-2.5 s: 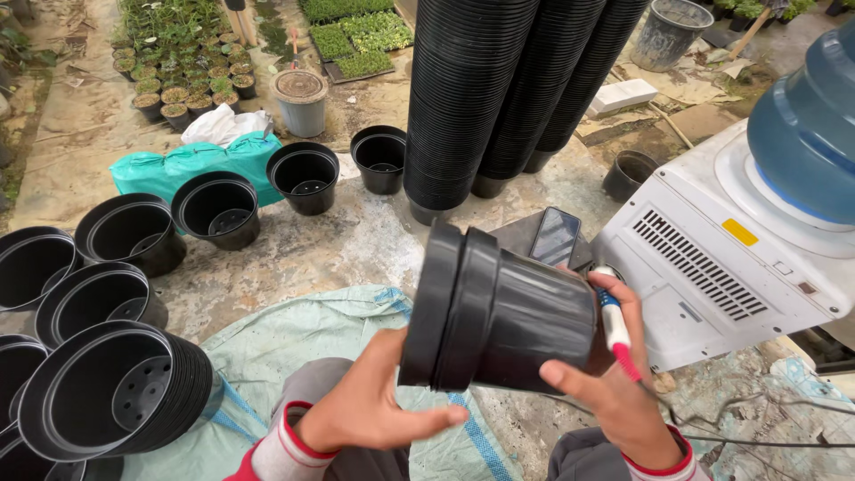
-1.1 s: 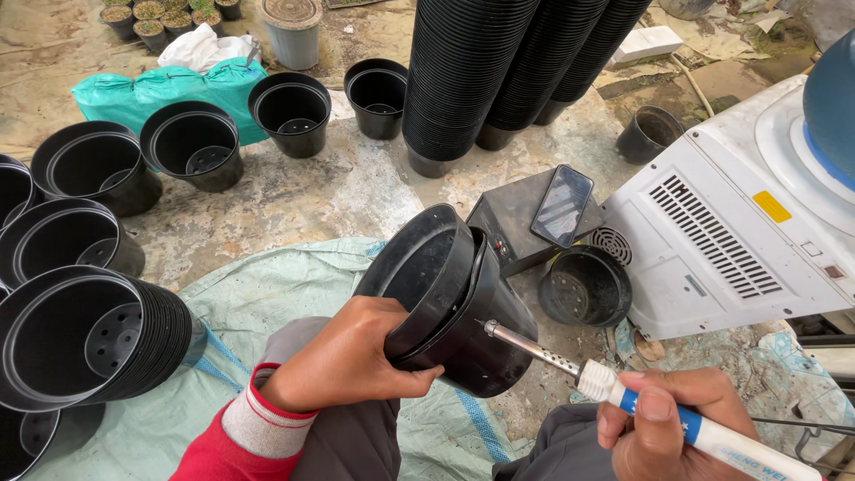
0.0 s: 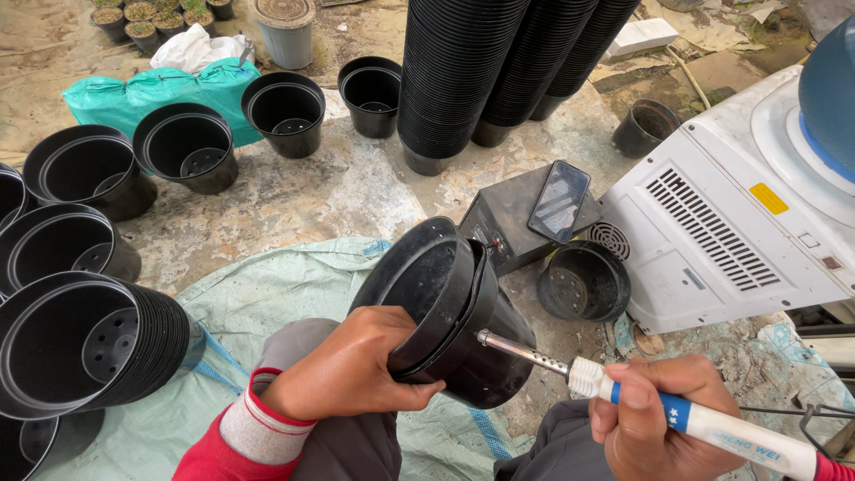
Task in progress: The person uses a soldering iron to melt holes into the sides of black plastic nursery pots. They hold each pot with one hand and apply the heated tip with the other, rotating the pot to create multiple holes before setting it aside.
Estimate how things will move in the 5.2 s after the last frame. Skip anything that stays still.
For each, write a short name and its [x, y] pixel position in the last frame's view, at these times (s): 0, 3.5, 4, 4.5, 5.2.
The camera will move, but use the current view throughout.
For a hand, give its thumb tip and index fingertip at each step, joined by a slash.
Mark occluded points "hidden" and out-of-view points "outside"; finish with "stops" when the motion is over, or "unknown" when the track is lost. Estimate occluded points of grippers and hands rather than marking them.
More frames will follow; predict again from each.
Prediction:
soldering iron: [648, 398] hidden [634, 311] [554, 291] [799, 382]
worn grey-black plastic pot: [417, 291] outside [474, 214] [380, 176] [310, 284]
black plastic pot: [470, 345] [75, 337] stops
black plastic pot: hidden outside [529, 297] [442, 281] [356, 389]
left hand: [436, 388]/[427, 371] outside [465, 318]/[468, 212] [420, 284]/[355, 160] [332, 381]/[283, 305]

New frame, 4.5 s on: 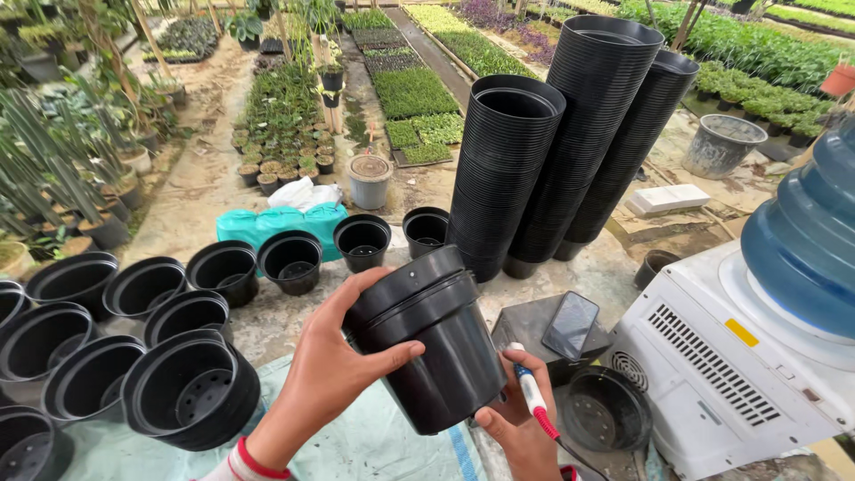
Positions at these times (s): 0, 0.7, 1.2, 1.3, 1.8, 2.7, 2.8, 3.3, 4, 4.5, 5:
soldering iron: [529, 387] [627, 415] outside [657, 478] [550, 419] [541, 450] [536, 470] [534, 477] [518, 471] [513, 470] [510, 467]
worn grey-black plastic pot: [405, 287] [355, 339] [398, 352] [412, 356] [432, 324] [379, 338] [383, 340] [387, 352] stops
black plastic pot: [438, 361] [370, 411] [414, 428] [428, 433] [466, 389] [398, 401] [398, 405] [398, 418] stops
left hand: [418, 348]/[391, 275] [356, 408]/[339, 347] [394, 420]/[372, 369] [399, 423]/[377, 366] [423, 401]/[394, 357] [397, 390]/[368, 361] [399, 395]/[374, 363] [400, 409]/[379, 372] [404, 411]/[382, 373] stops
right hand: [479, 410]/[508, 352] [605, 421]/[613, 391] outside/[639, 462] [636, 461]/[639, 426] [488, 438]/[538, 383] [532, 462]/[537, 418] [516, 456]/[532, 435] [503, 451]/[517, 439] [490, 453]/[502, 437] [489, 452]/[500, 437] [482, 450]/[493, 436]

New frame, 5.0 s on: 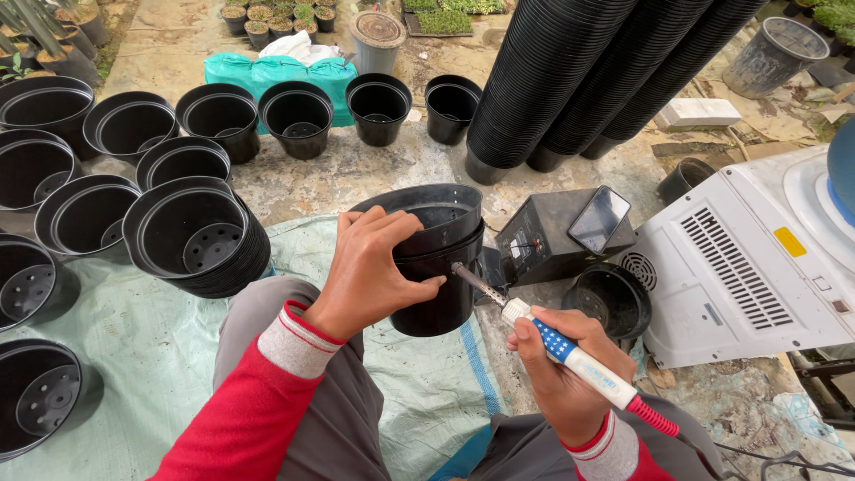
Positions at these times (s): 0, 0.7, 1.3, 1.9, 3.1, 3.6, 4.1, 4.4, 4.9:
soldering iron: [552, 341] [541, 340] [628, 304] [540, 310] [508, 327] [485, 324] [470, 321] [494, 308] [506, 245]
worn grey-black plastic pot: [427, 218] [424, 222] [448, 216] [423, 202] [374, 220] [389, 200] [378, 222] [403, 208] [383, 157]
black plastic pot: [436, 285] [438, 287] [469, 285] [469, 260] [432, 279] [421, 253] [417, 269] [439, 255] [434, 208]
left hand: [437, 280]/[418, 242] [438, 281]/[414, 254] [440, 285]/[405, 246] [418, 278]/[398, 237] [375, 272]/[358, 224] unknown
right hand: [523, 322]/[537, 311] [509, 326]/[527, 309] [618, 281]/[610, 262] [531, 294]/[510, 260] [498, 320]/[483, 287] [476, 295]/[469, 289] [485, 285]/[457, 293] [486, 271]/[446, 283] [450, 266]/[501, 220]

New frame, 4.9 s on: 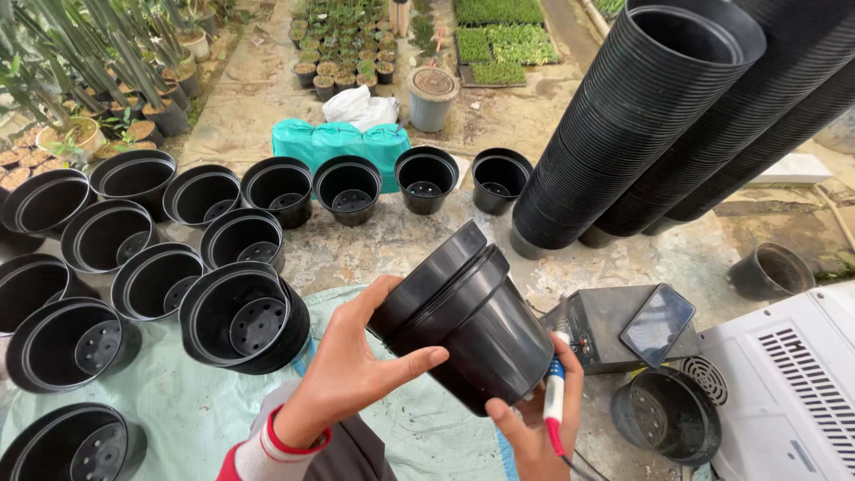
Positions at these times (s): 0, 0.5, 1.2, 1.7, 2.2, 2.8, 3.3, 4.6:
soldering iron: [556, 374] [570, 393] [563, 374] [662, 419] [605, 437] [587, 429] [570, 418] [575, 366]
worn grey-black plastic pot: [427, 278] [441, 287] [425, 288] [389, 278] [408, 284] [414, 288] [408, 286] [432, 284]
black plastic pot: [478, 337] [491, 351] [479, 342] [435, 327] [448, 339] [453, 340] [448, 336] [493, 325]
left hand: [446, 357]/[426, 297] [456, 365]/[446, 313] [434, 369]/[427, 321] [418, 342]/[399, 306] [432, 349]/[413, 325] [437, 353]/[416, 332] [435, 353]/[415, 337] [450, 364]/[437, 331]
right hand: [492, 396]/[550, 338] [468, 414]/[563, 351] [471, 411]/[551, 346] [663, 391]/[656, 424] [591, 415]/[591, 412] [564, 404]/[572, 403] [545, 392]/[554, 393] [553, 338]/[534, 320]

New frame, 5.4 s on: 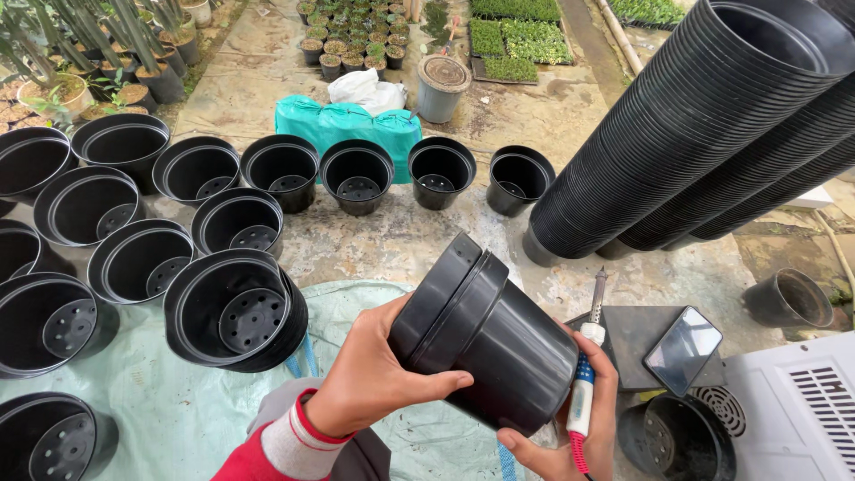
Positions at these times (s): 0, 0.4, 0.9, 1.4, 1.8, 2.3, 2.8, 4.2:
soldering iron: [585, 369] [675, 386] [718, 458] [593, 383] [565, 392] [643, 463] outside outside
worn grey-black plastic pot: [438, 294] [419, 289] [453, 320] [465, 309] [445, 296] [428, 317] [435, 331] [429, 333]
black plastic pot: [505, 350] [481, 346] [493, 393] [513, 391] [471, 377] [440, 397] [437, 412] [430, 415]
left hand: [465, 380]/[464, 317] [431, 380]/[431, 330] [445, 422]/[451, 368] [443, 431]/[444, 382] [440, 378]/[422, 312] [430, 388]/[435, 328] [431, 402]/[443, 343] [433, 409]/[442, 359]
right hand: [501, 421]/[577, 333] [674, 398]/[674, 348] [759, 439]/[714, 454] [586, 396]/[579, 347] [543, 388]/[553, 356] [670, 468]/[645, 440] outside outside/[545, 480]

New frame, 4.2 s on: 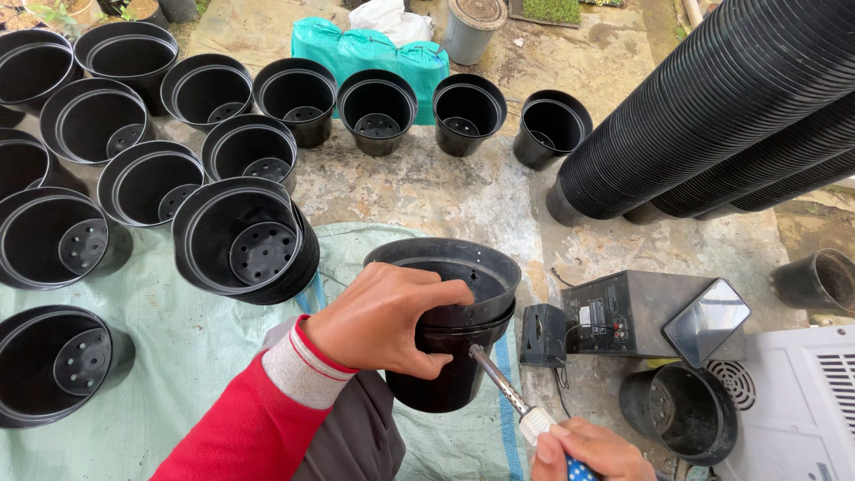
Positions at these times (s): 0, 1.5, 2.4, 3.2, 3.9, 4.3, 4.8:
soldering iron: [554, 448] [569, 355] [637, 340] [667, 308] [643, 291] [630, 321] [656, 338]
worn grey-black plastic pot: [448, 278] [462, 241] [346, 183] [158, 156] [15, 379] outside [268, 145]
black plastic pot: [441, 361] [489, 331] [418, 215] [226, 250] stops
black plastic pot: [60, 365] [60, 365] [60, 365] [60, 365] [60, 365] [46, 364] [382, 209]
left hand: [445, 355]/[459, 306] [434, 332]/[426, 268] [349, 276]/[316, 244] [195, 245]/[189, 230] [94, 383]/[83, 373] [64, 377]/[13, 381] [298, 259]/[248, 197]
right hand: [543, 434]/[550, 433] [551, 342]/[553, 307] [551, 350]/[636, 318] [608, 301]/[628, 273] [649, 276]/[613, 270] [618, 314]/[619, 287] [657, 331]/[651, 306]

